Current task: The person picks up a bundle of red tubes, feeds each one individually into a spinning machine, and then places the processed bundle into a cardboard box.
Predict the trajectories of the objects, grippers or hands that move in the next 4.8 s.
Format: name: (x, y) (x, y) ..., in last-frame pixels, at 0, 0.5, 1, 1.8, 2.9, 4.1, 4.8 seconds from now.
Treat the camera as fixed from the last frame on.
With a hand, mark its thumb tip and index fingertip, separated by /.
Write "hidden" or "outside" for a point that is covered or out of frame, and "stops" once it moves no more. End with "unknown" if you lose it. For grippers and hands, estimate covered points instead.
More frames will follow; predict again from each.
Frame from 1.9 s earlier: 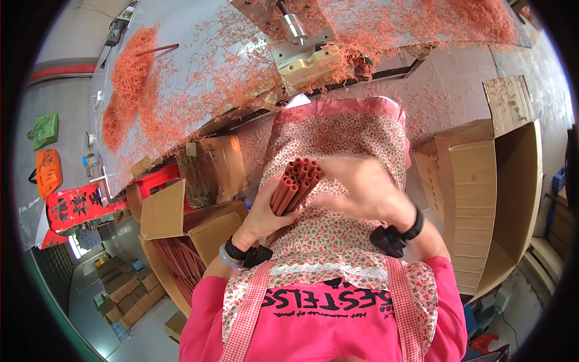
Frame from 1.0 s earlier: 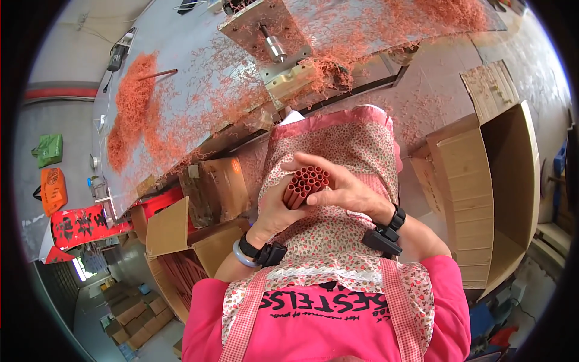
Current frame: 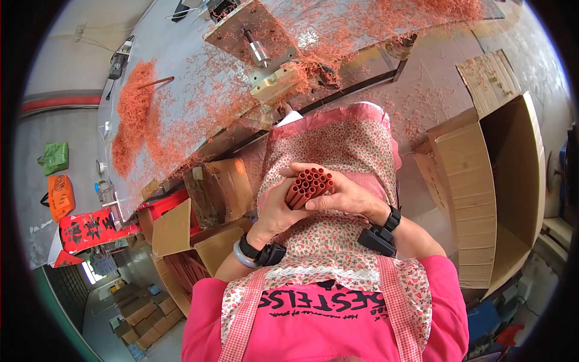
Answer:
bundle of red tubes: (308, 187) (292, 197) (284, 195) (284, 211) (295, 217) (288, 221) (274, 184)
left hand: (314, 208)/(310, 181) (298, 211)/(291, 182) (285, 204)/(274, 181) (286, 232)/(289, 202) (295, 242)/(309, 214) (283, 245)/(297, 229) (280, 196)/(271, 168)
right hand: (309, 207)/(291, 169) (328, 175)/(301, 142) (322, 162)/(275, 172) (298, 190)/(282, 195) (313, 186)/(308, 182) (305, 189)/(293, 189) (309, 198)/(299, 155)

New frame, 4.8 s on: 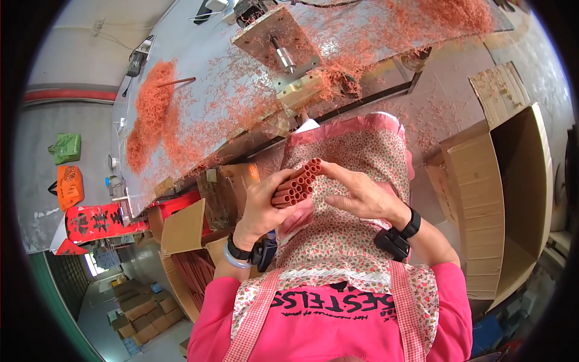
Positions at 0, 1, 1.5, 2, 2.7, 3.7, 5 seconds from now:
bundle of red tubes: (295, 186) (295, 187) (302, 194) (301, 204) (301, 191) (295, 193) (303, 214)
left hand: (299, 198)/(293, 170) (302, 202)/(292, 172) (309, 209)/(303, 179) (315, 223)/(316, 194) (312, 210)/(308, 182) (306, 208)/(301, 181) (312, 233)/(319, 206)
right hand: (329, 200)/(321, 158) (328, 213)/(315, 168) (319, 192)/(313, 168) (318, 190)/(315, 185) (325, 191)/(310, 163) (321, 196)/(305, 169) (334, 182)/(333, 171)

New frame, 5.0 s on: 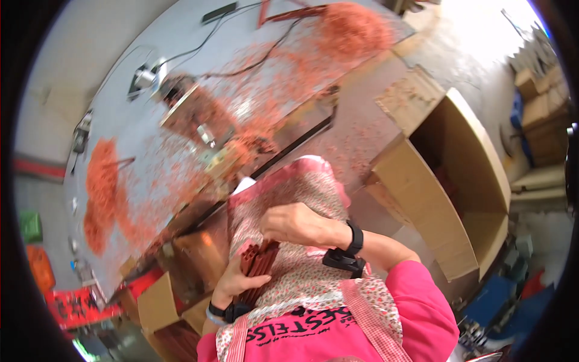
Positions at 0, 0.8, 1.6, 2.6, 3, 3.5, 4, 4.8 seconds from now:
bundle of red tubes: (257, 267) (272, 246) (280, 243) (268, 235) (271, 240) (260, 214) (259, 235) (275, 235)
single red tube: (270, 249) (255, 202) (251, 189) hidden hidden hidden hidden hidden
left hand: (270, 281)/(268, 256) (252, 264)/(246, 247) (251, 255)/(246, 241) (247, 252)/(237, 233) (255, 249)/(254, 228) (187, 265)/(198, 228) (244, 252)/(233, 235) (260, 252)/(252, 240)
right hand: (271, 232)/(267, 224) (245, 185)/(240, 198) (239, 172)/(237, 183) (247, 243)/(235, 229) (259, 239)/(235, 238) (272, 235)/(254, 221) (252, 268)/(238, 257) (262, 271)/(246, 260)

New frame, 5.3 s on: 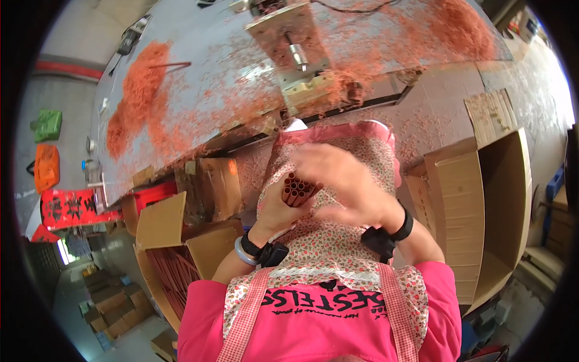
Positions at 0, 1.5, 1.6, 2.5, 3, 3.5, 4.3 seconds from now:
bundle of red tubes: (298, 190) (467, 244) hidden hidden hidden hidden hidden
bundle of red tubes: hidden hidden hidden hidden (170, 267) (176, 269) (164, 284)
left hand: (306, 200)/(308, 184) (349, 159)/(348, 152) (344, 155)/(344, 147) (172, 298)/(166, 299) (178, 271)/(161, 268) (182, 273)/(171, 268) (169, 282)/(159, 281)
right hand: (310, 215)/(292, 171) (469, 248)/(468, 253) (479, 238)/(478, 241) (341, 164)/(331, 157) (340, 190)/(331, 181) (337, 192)/(328, 183) (331, 188)/(319, 183)

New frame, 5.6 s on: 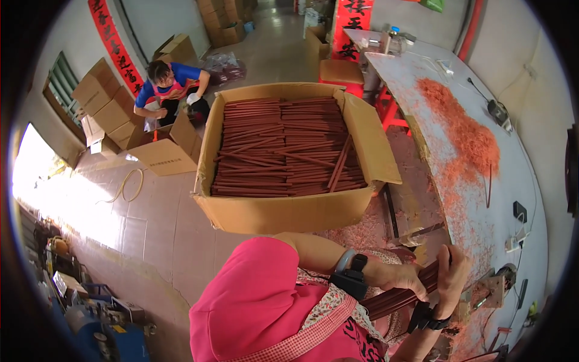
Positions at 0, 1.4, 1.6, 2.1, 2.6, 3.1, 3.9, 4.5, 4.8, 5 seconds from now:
bundle of red tubes: (403, 291) (420, 297) (420, 298) (429, 287) (432, 284) (425, 292) (422, 283) (431, 303) stops
single red tube: hidden hidden hidden (422, 309) (423, 308) (413, 326) (427, 323) (439, 326) stops
left hand: (426, 297)/(430, 294) (440, 304)/(442, 299) (439, 305)/(443, 298) (436, 295)/(439, 290) (428, 289)/(442, 282) (432, 301)/(433, 298) (426, 291)/(426, 292) (431, 312)/(431, 311) stops
right hand: (447, 250)/(446, 254) (413, 314)/(408, 306) (411, 314)/(409, 308) (412, 315)/(414, 309) (415, 315)/(415, 308) (404, 325)/(405, 320) (427, 324)/(427, 318) (444, 323)/(440, 316) (439, 327)/(436, 319) unknown

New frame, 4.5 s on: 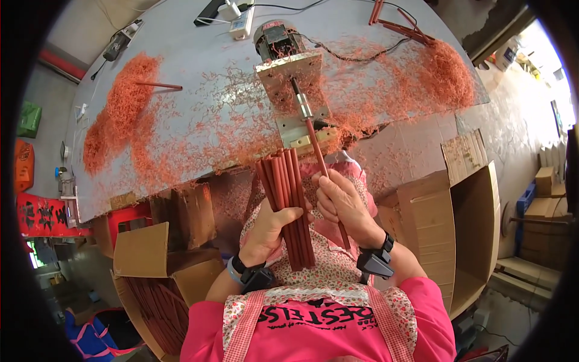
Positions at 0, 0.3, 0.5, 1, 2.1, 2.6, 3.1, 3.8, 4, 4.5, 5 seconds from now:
bundle of red tubes: (288, 206) (286, 207) (287, 206) (289, 203) (291, 207) (294, 196) (306, 205) (295, 198) (299, 183) (297, 195) (293, 194)
single red tube: (328, 184) (330, 195) (329, 191) (328, 182) (343, 200) (341, 190) (346, 189) (349, 190) (343, 200) (351, 187) (347, 187)
left hand: (301, 209)/(303, 194) (303, 210)/(305, 197) (303, 206)/(303, 195) (306, 204)/(304, 191) (312, 208)/(310, 192) (314, 191)/(311, 176) (323, 202)/(321, 188) (314, 196)/(311, 182) (320, 185)/(318, 173) (318, 193)/(312, 175) (316, 190)/(313, 176)

